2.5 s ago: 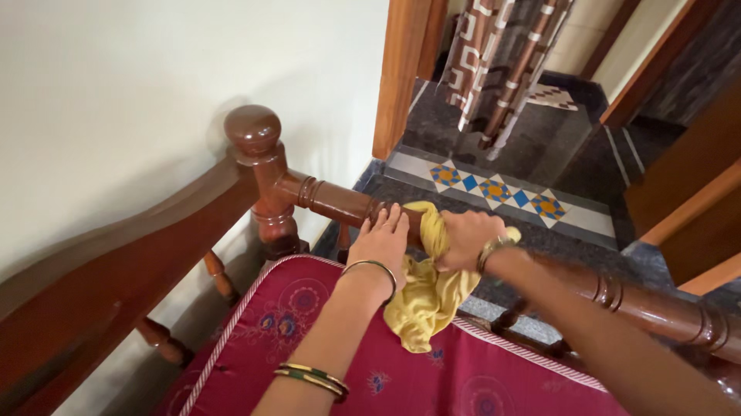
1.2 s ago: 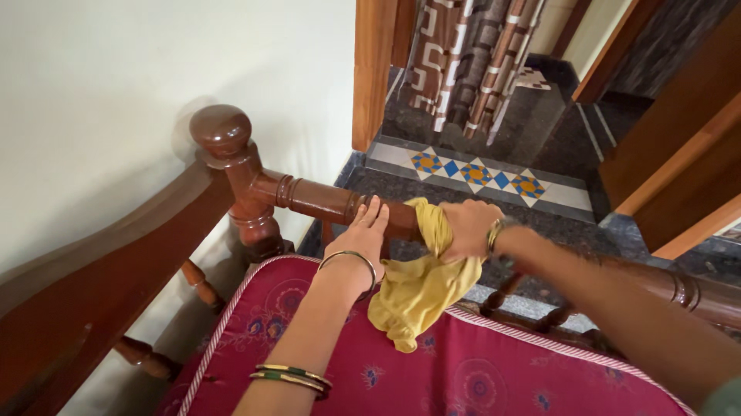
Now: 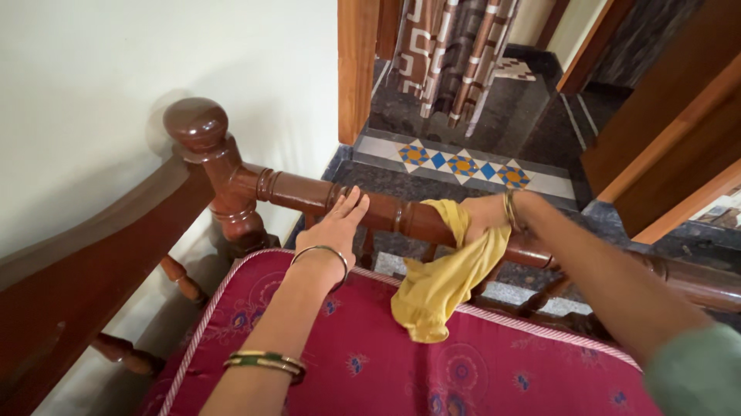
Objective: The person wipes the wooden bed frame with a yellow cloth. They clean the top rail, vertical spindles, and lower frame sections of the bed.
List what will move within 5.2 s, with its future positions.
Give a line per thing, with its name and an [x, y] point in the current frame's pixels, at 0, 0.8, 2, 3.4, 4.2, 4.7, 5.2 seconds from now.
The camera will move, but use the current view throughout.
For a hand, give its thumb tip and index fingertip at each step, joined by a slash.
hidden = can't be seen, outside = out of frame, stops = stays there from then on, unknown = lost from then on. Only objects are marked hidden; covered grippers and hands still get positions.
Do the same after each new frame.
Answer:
yellow cloth: [446, 275] [432, 287] [537, 280] [576, 296] [506, 290] [498, 257] [541, 307]
left hand: [339, 249]/[367, 196] [392, 263]/[406, 200] [409, 232]/[394, 185] [450, 255]/[445, 238] [432, 209]/[418, 229] [425, 216]/[409, 231] [427, 215]/[412, 228]
right hand: [470, 245]/[461, 226] [464, 263]/[470, 230] [572, 229]/[554, 222] [584, 218]/[574, 228] [472, 270]/[456, 269] [493, 266]/[498, 232] [524, 280]/[500, 253]

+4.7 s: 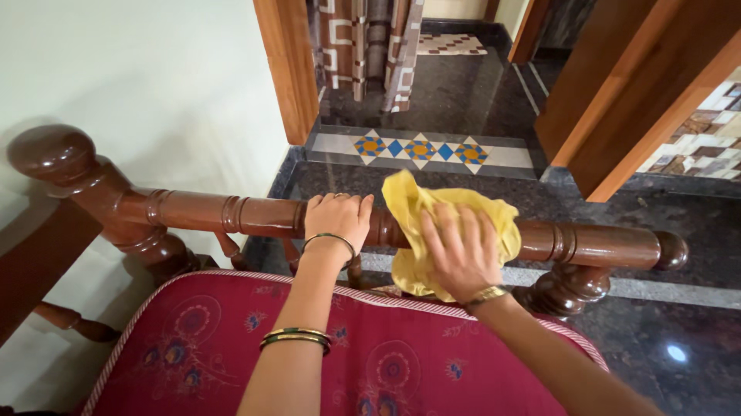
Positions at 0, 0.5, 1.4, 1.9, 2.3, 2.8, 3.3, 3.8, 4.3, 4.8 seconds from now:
yellow cloth: [434, 231] [487, 275] [462, 252] [481, 249] [504, 254] [508, 278] [511, 229] [550, 276] [532, 222] [571, 267]
left hand: [368, 196]/[358, 212] [371, 195]/[361, 208] [417, 190]/[406, 192] [415, 199]/[404, 220] [415, 198]/[404, 219] [413, 195]/[401, 213] [477, 197]/[456, 212] [482, 188]/[454, 206] [483, 187]/[455, 205] [477, 187]/[448, 205]
right hand: [432, 240]/[431, 207] [469, 250]/[449, 225] [467, 253]/[446, 205] [479, 255]/[489, 210] [517, 246]/[498, 210] [504, 264]/[497, 230] [527, 244]/[532, 202] [536, 242]/[514, 242] [541, 239]/[556, 208] [560, 240]/[544, 237]

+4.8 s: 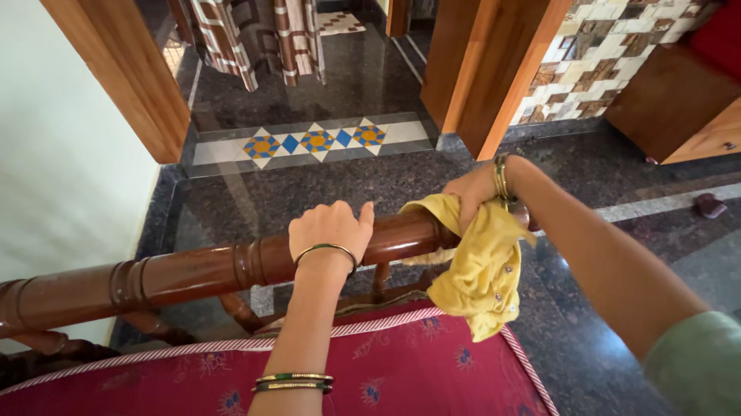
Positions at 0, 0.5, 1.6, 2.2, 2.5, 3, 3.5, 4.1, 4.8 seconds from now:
yellow cloth: [480, 263] [462, 224] [490, 218] [520, 253] [521, 286] [540, 303] [480, 313] [457, 320] [480, 340]
left hand: [368, 204]/[344, 231] [371, 204]/[347, 231] [370, 196]/[346, 221] [370, 201]/[347, 227] [374, 202]/[350, 227] [377, 204]/[352, 230] [381, 210]/[356, 237] [381, 217]/[356, 246] [386, 217]/[365, 241]
right hand: [465, 240]/[448, 237] [466, 245]/[487, 213] [486, 247]/[530, 189] [528, 220]/[511, 223] [565, 280]/[541, 258] [543, 296]/[555, 275] [477, 249]/[478, 231] [461, 261]/[509, 248] [469, 291]/[474, 284]

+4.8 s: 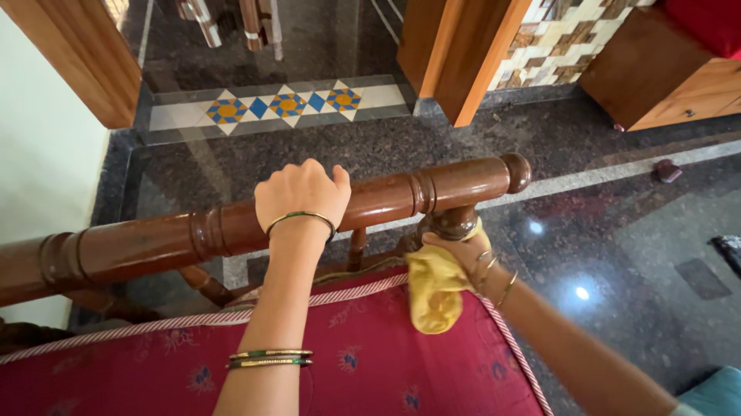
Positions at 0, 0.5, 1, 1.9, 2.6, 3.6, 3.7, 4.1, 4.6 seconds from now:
yellow cloth: [435, 287] [442, 269] [612, 196] [448, 249] [430, 326] outside outside outside outside
left hand: [337, 166]/[316, 193] [335, 163]/[312, 188] [309, 140]/[287, 159] [278, 217]/[268, 242] [322, 291]/[282, 303] outside outside outside unknown
right hand: [426, 241]/[431, 234] [441, 239]/[448, 227] [597, 202]/[596, 162] [377, 196]/[397, 203] [410, 350]/[375, 294] outside outside outside outside

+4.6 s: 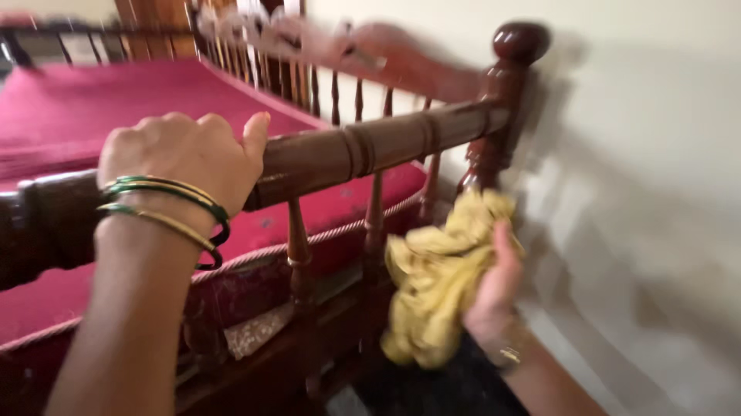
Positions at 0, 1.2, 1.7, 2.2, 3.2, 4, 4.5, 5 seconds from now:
yellow cloth: [442, 275] [510, 186] [482, 231] [505, 255] [494, 286] [514, 302] [432, 286] [432, 254]
left hand: [259, 128]/[205, 191] [440, 234]/[400, 203] [448, 194]/[440, 190] [444, 194]/[433, 191] [440, 187]/[434, 195] [371, 242]/[368, 194] [357, 176]/[316, 203] [351, 173]/[314, 200]
right hand: [503, 222]/[480, 210] [547, 139]/[533, 132] [468, 200]/[509, 190] [503, 198]/[527, 190] [486, 258]/[491, 234] [539, 279]/[550, 225] [423, 209]/[473, 188] [411, 194]/[405, 188]

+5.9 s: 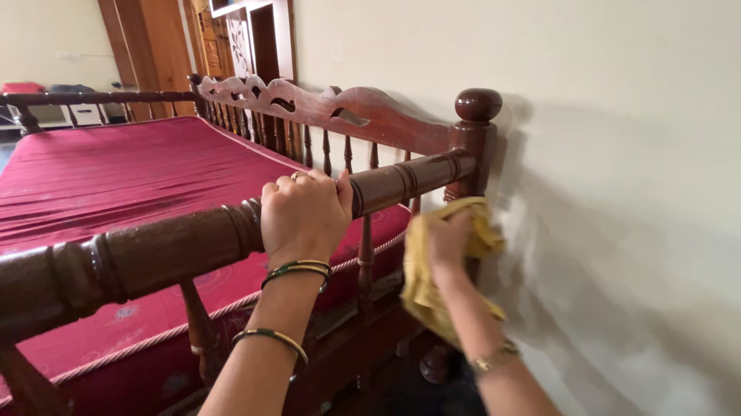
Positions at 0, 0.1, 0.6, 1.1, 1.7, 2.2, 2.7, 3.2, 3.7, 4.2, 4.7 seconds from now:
yellow cloth: [438, 266] [398, 280] [415, 268] [403, 280] [393, 308] [417, 308] [399, 328] [350, 302] [347, 314] [359, 322] [362, 344]
left hand: [344, 171]/[312, 198] [344, 171]/[311, 198] [341, 169]/[309, 198] [380, 178]/[338, 164] [380, 176]/[340, 162] [380, 174]/[341, 159] [343, 183]/[317, 188] [321, 179]/[284, 200] [313, 183]/[271, 209] stops
right hand: [423, 214]/[442, 198] [401, 209]/[412, 203] [406, 206]/[400, 206] [399, 220]/[395, 221] [395, 273]/[414, 248] [398, 263]/[394, 259] [406, 299]/[413, 268] [354, 229]/[342, 213] [341, 266]/[363, 259] [352, 273]/[348, 270] [347, 302]/[357, 284]

